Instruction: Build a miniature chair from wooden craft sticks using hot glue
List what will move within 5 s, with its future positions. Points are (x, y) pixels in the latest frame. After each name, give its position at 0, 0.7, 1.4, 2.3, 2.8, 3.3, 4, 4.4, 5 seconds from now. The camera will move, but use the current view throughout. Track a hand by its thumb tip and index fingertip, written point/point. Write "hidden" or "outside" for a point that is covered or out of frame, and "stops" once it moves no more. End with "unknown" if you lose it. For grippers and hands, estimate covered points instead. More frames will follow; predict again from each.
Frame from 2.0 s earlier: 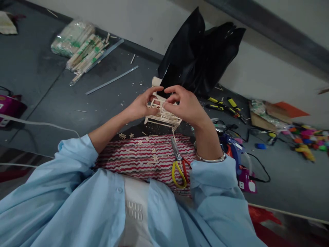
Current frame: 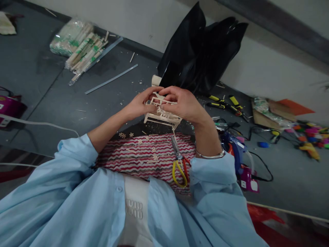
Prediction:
blue hot glue gun: (234, 147) (234, 147) (234, 147) (234, 147) (234, 147) (234, 147) (250, 153) (203, 129) (185, 125)
right hand: (160, 107)/(158, 97) (160, 107)/(158, 97) (160, 106)/(158, 96) (193, 143)/(193, 132) (178, 165)/(181, 154) (246, 167)/(251, 165) (229, 156)/(222, 141) (198, 133)/(186, 126) (180, 131)/(176, 130)

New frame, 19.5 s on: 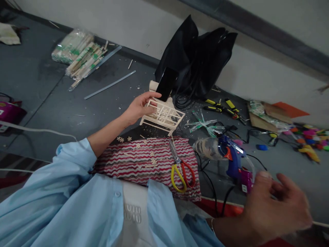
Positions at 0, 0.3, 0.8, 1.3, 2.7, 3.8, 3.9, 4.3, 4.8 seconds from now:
right hand: (256, 171)/(274, 168) (273, 188)/(280, 177) (187, 132)/(189, 128) (178, 127)/(177, 123) (176, 124)/(176, 122) stops

